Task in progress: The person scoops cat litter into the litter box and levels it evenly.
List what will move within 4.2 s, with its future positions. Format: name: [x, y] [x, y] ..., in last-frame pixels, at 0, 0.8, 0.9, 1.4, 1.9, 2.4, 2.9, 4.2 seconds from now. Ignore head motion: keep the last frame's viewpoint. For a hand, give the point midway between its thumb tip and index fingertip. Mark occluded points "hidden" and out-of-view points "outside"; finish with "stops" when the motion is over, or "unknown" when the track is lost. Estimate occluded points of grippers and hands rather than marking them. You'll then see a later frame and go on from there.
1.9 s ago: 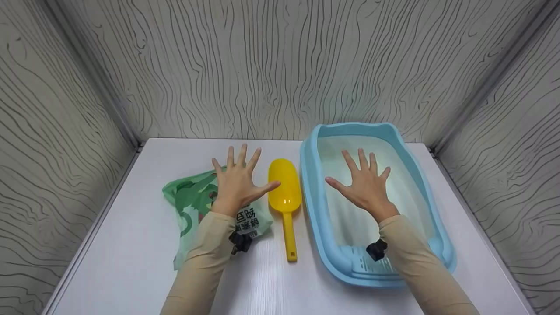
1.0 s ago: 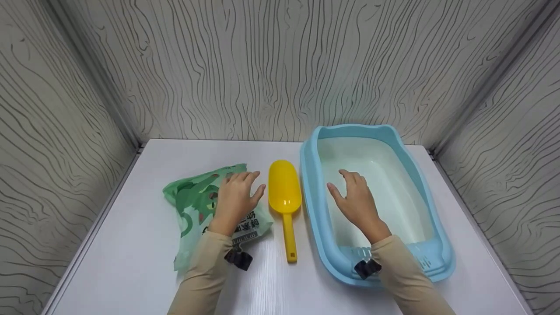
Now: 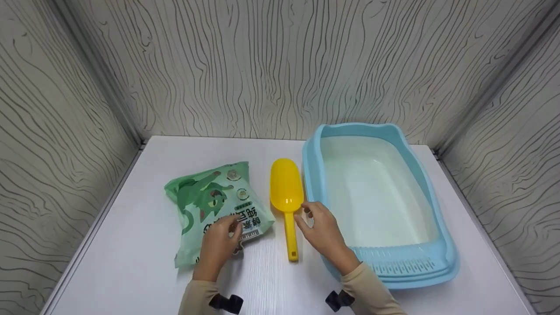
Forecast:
green cat litter bag: [216, 211] [216, 211] [216, 211] [216, 211] [216, 211] [217, 210] [217, 210] [218, 200]
wide metal bag clip: [244, 239] [244, 239] [244, 239] [244, 239] [244, 239] [244, 239] [244, 239] [232, 231]
left hand: [247, 227] [241, 259] [239, 261] [225, 272] [210, 265] [205, 258] [206, 258] [209, 243]
right hand: [304, 219] [284, 243] [282, 245] [277, 253] [270, 259] [263, 262] [251, 259] [245, 244]

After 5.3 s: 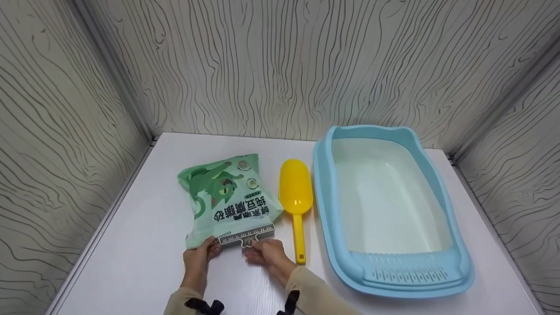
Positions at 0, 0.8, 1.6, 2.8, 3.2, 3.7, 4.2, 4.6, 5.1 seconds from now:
wide metal bag clip: [247, 236] [251, 251] [253, 263] [251, 274] stops
left hand: [216, 243] [219, 244] [218, 243] [217, 243] [217, 243] [218, 243] [217, 242] [219, 247] [227, 255]
right hand: [258, 251] [263, 265] [264, 275] [263, 288] [264, 288] [264, 288] [267, 279] [267, 266] [268, 252]

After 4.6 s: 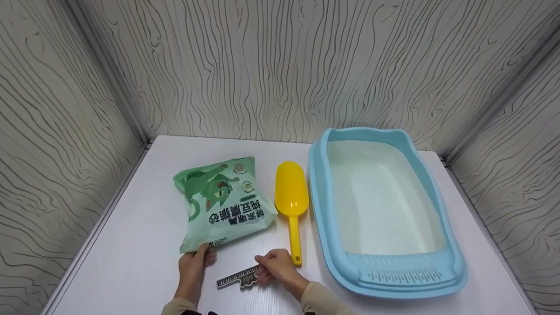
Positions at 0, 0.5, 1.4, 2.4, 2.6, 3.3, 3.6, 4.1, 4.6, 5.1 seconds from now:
left hand: [214, 250] [223, 258] [230, 236] [234, 232] [235, 233] [238, 239] [240, 244] [242, 242] [240, 242] [237, 231]
right hand: [264, 269] [264, 255] [264, 237] [260, 236] [259, 236] [254, 238] [251, 243] [255, 250] [263, 252] [263, 253]

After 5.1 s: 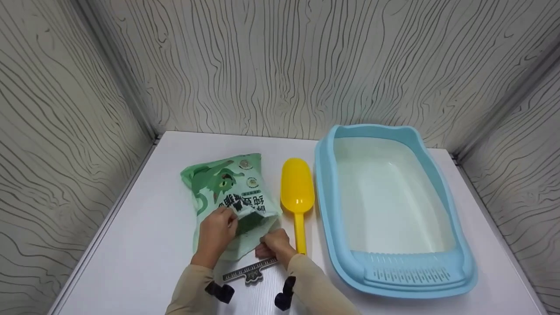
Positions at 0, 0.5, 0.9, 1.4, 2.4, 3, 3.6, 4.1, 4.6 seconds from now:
left hand: [242, 227] [239, 219] [235, 210] [242, 210] [233, 245] [224, 258] [232, 258] [231, 253] [230, 250]
right hand: [269, 249] [271, 248] [270, 248] [269, 241] [275, 250] [295, 241] [307, 240] stops

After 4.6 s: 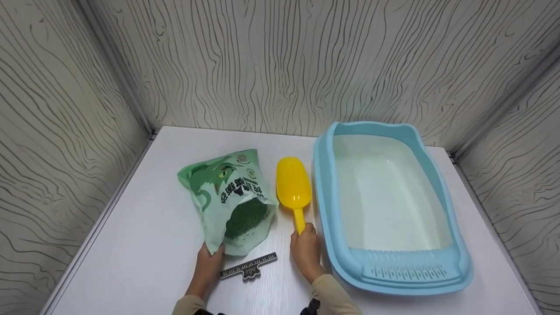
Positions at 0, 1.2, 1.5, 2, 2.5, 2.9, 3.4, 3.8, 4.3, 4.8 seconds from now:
yellow plastic scoop: [295, 195] [296, 192] [296, 195] [297, 201] [301, 209] [304, 220] [307, 227] [297, 240] [280, 246] [274, 246]
left hand: [227, 246] [225, 229] [231, 240] [233, 243] [232, 244] stops
right hand: [306, 237] [307, 236] [308, 239] [314, 245] [325, 252] [334, 263] [342, 270] [335, 278] [315, 279] [307, 277]

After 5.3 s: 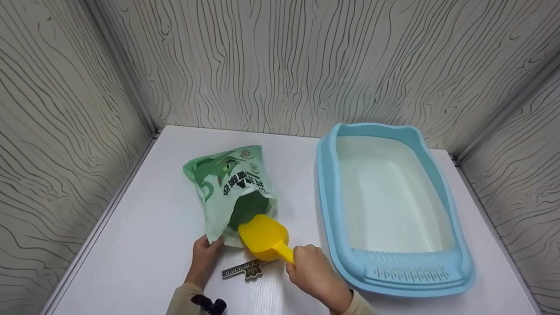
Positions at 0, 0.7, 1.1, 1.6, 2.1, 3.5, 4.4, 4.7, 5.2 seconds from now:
yellow plastic scoop: [267, 240] [261, 233] [261, 234] [264, 232] [269, 232] [296, 232] [313, 216] [297, 214] [314, 204]
right hand: [298, 271] [290, 266] [292, 271] [294, 272] [300, 271] [334, 276] [344, 258] [329, 254] [345, 247]

